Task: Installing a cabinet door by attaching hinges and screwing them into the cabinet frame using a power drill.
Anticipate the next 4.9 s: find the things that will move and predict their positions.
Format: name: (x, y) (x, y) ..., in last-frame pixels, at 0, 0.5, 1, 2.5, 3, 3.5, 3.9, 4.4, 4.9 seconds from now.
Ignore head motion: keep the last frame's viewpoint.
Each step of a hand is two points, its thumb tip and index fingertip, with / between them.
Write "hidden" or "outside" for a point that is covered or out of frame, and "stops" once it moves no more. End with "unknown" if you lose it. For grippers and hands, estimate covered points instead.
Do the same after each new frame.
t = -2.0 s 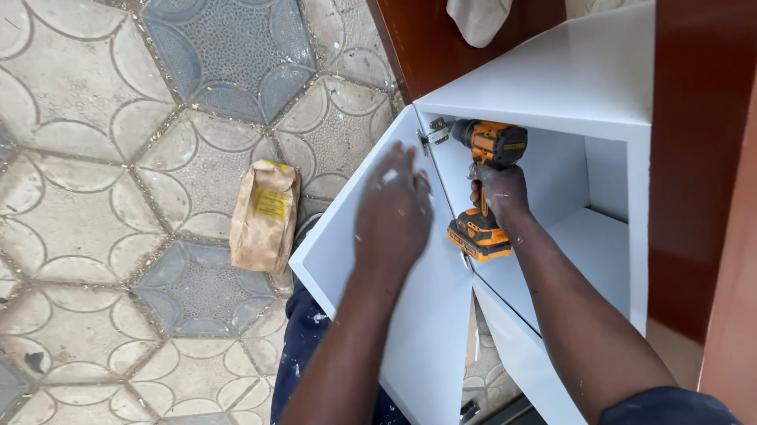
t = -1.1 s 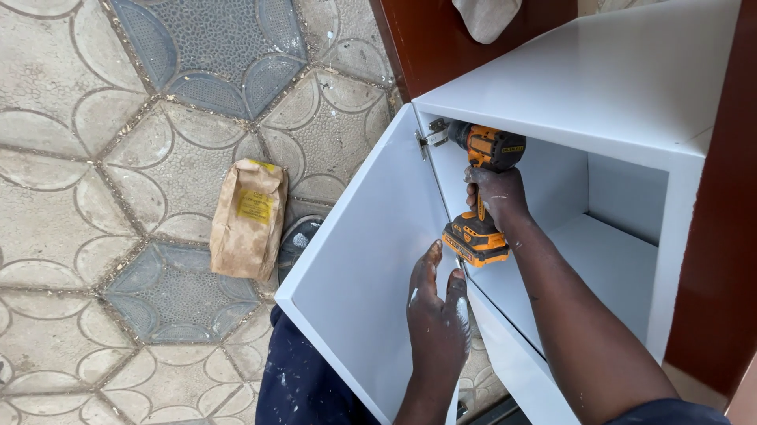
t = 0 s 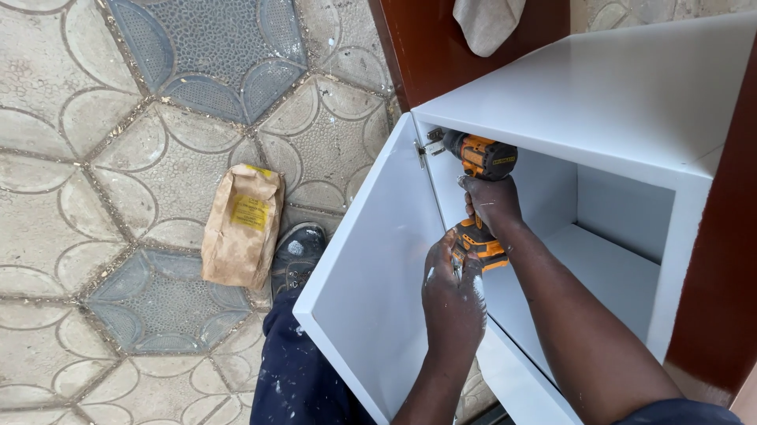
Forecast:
orange and black cordless drill: (480, 184) (484, 186) (488, 178) hidden hidden hidden (406, 387) (420, 358) (421, 365)
white cabinet door: (382, 277) (383, 274) (389, 275) (564, 282) (584, 249) stops
white cabinet door: (518, 380) (518, 380) (518, 380) (518, 380) (518, 380) (533, 372) (529, 359) (514, 356) (512, 330)
left hand: (470, 257)/(454, 237) (474, 260)/(457, 239) (482, 257)/(465, 234) (535, 264)/(547, 264) (442, 369)/(432, 375) (523, 352)/(577, 347) (543, 355)/(598, 366) (519, 352)/(554, 360) (515, 332)/(562, 319)
right hand: (465, 184)/(467, 188) (470, 187)/(472, 190) (481, 193)/(493, 190) unknown

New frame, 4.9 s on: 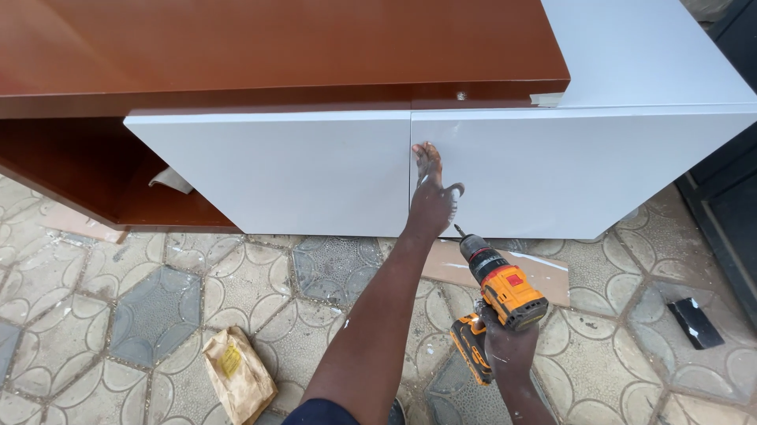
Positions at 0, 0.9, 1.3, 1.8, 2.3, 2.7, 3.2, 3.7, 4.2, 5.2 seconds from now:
orange and black cordless drill: (499, 307) (498, 304) (494, 296) (495, 290) (486, 295) (489, 293) (482, 299) stops
white cabinet door: (290, 169) (290, 169) (290, 169) (290, 169) (290, 169) (290, 169) (290, 169) (279, 180) (277, 181) (279, 174)
white cabinet door: (556, 169) (553, 166) (539, 159) (560, 179) (538, 161) (538, 161) (538, 161) (538, 161) (538, 161) (540, 172)
left hand: (453, 189)/(425, 144) (404, 171)/(410, 122) (405, 165)/(402, 117) (393, 153)/(399, 152) (377, 148)/(380, 133) (404, 166)/(397, 137) (389, 155)/(371, 123) (396, 154)/(374, 123) (389, 157)/(391, 116) (397, 153)/(379, 134)
right hand: (481, 313)/(490, 301) (479, 304)/(491, 289) (478, 304)/(484, 289) (475, 297)/(483, 284) (470, 299)/(474, 292) (472, 299)/(476, 292) (465, 305)/(470, 293) (459, 307)/(465, 295) (465, 307)/(470, 295) (460, 305)/(463, 303)

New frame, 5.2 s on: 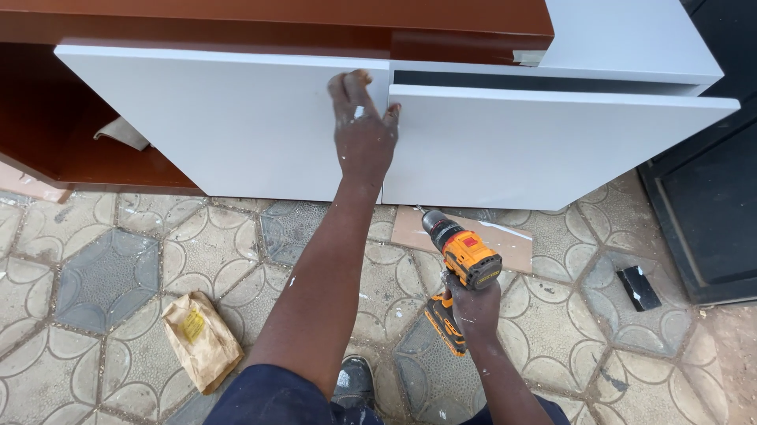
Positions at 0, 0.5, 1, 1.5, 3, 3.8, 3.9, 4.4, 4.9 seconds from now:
orange and black cordless drill: (465, 276) (489, 280) (570, 286) outside (592, 247) (512, 288) (513, 276) (501, 282) (488, 287)
white cabinet door: (538, 144) (542, 136) (554, 142) (571, 220) (494, 306) (480, 319) stops
left hand: (390, 110)/(371, 84) (431, 129)/(449, 70) (452, 104)/(455, 69) (527, 231)/(537, 199) (460, 394)/(470, 354) (524, 275)/(519, 276) (526, 266)/(525, 266) (510, 268)/(508, 269) (498, 272)/(497, 275)
right hand: (446, 279)/(449, 277) (468, 284)/(476, 274) (543, 288)/(567, 265) (753, 395)/(724, 351) (585, 273)/(582, 266) (572, 217)/(564, 217) (571, 211)/(560, 207) (572, 209)/(571, 206) (550, 220)/(557, 215)

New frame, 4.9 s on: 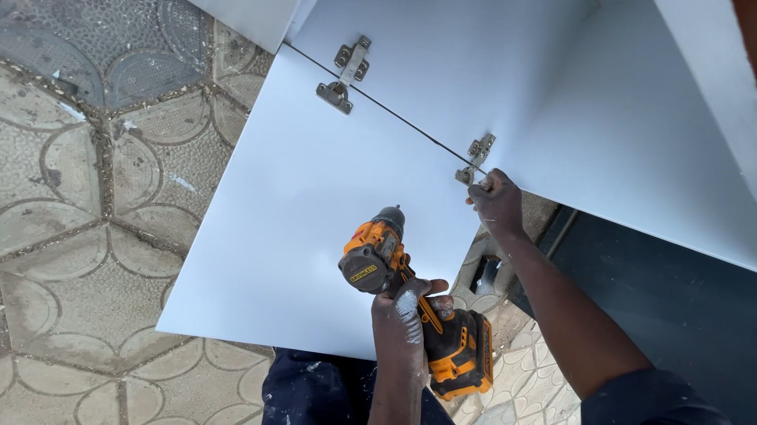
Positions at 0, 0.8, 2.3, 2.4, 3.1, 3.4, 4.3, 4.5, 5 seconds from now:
orange and black cordless drill: (400, 283) (376, 276) (388, 301) (393, 302) (421, 313) (418, 314) (421, 318) (421, 316) (442, 316)
small piece of masking tape: (479, 179) hidden (442, 304) (440, 304) (466, 325) (467, 326) (470, 336) (467, 337) (496, 323)
left hand: (426, 287)/(413, 266) (401, 282)/(384, 248) (415, 311)/(403, 292) (420, 311)/(406, 286) (466, 330)/(428, 281) (466, 333)/(426, 280) (475, 337)/(435, 286) (475, 338)/(434, 282) (471, 321)/(449, 286)
right hand: (472, 190)/(483, 193) (408, 61)/(407, 46) (459, 314)/(454, 297) (455, 314)/(452, 299) (467, 330)/(467, 302) (468, 335)/(463, 318) (471, 335)/(466, 319) (469, 337)/(463, 316) (501, 323)/(497, 301)

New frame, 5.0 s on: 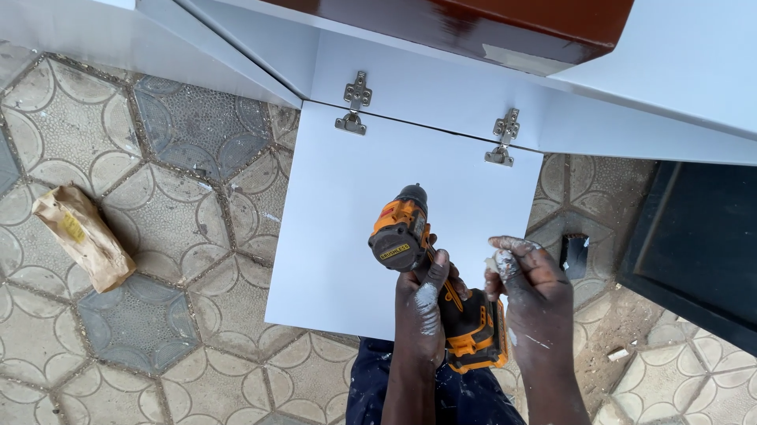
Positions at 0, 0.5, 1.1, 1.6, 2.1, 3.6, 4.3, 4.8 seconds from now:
orange and black cordless drill: (426, 262) (437, 264) (474, 262) (491, 263) (477, 255) (428, 60) (426, 57) (438, 45)
white cabinet door: (397, 222) (397, 222) (397, 222) (397, 222) (397, 222) (415, 210) stops
small piece of masking tape: (493, 263) (509, 258) (623, 263) (636, 251) hidden hidden hidden hidden
left hand: (445, 258)/(438, 237) (454, 256)/(448, 235) (498, 258)/(493, 250) (514, 259)/(508, 254) (499, 246)/(491, 247) (429, 212)/(435, 192) stops
right hand: (499, 263)/(495, 244) (519, 259)/(508, 260) (607, 285)/(622, 263) (647, 264)/(624, 275) (603, 251)/(617, 234) (416, 73)/(417, 72) (420, 81)/(420, 71) (439, 71)/(434, 61)

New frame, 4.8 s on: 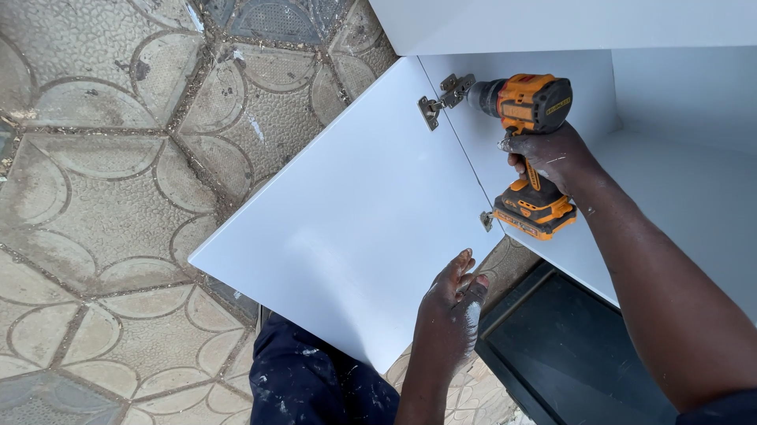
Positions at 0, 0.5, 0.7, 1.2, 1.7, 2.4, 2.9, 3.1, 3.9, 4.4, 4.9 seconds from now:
right hand: (508, 150)/(510, 138) (504, 149)/(504, 138) (498, 150)/(502, 142) (502, 149)/(505, 142) (499, 146)/(501, 134) (495, 140)/(502, 133) (508, 139)/(505, 137) (506, 139)/(505, 136) (498, 138)/(502, 132) (505, 133)/(508, 134) (503, 131)/(506, 131)

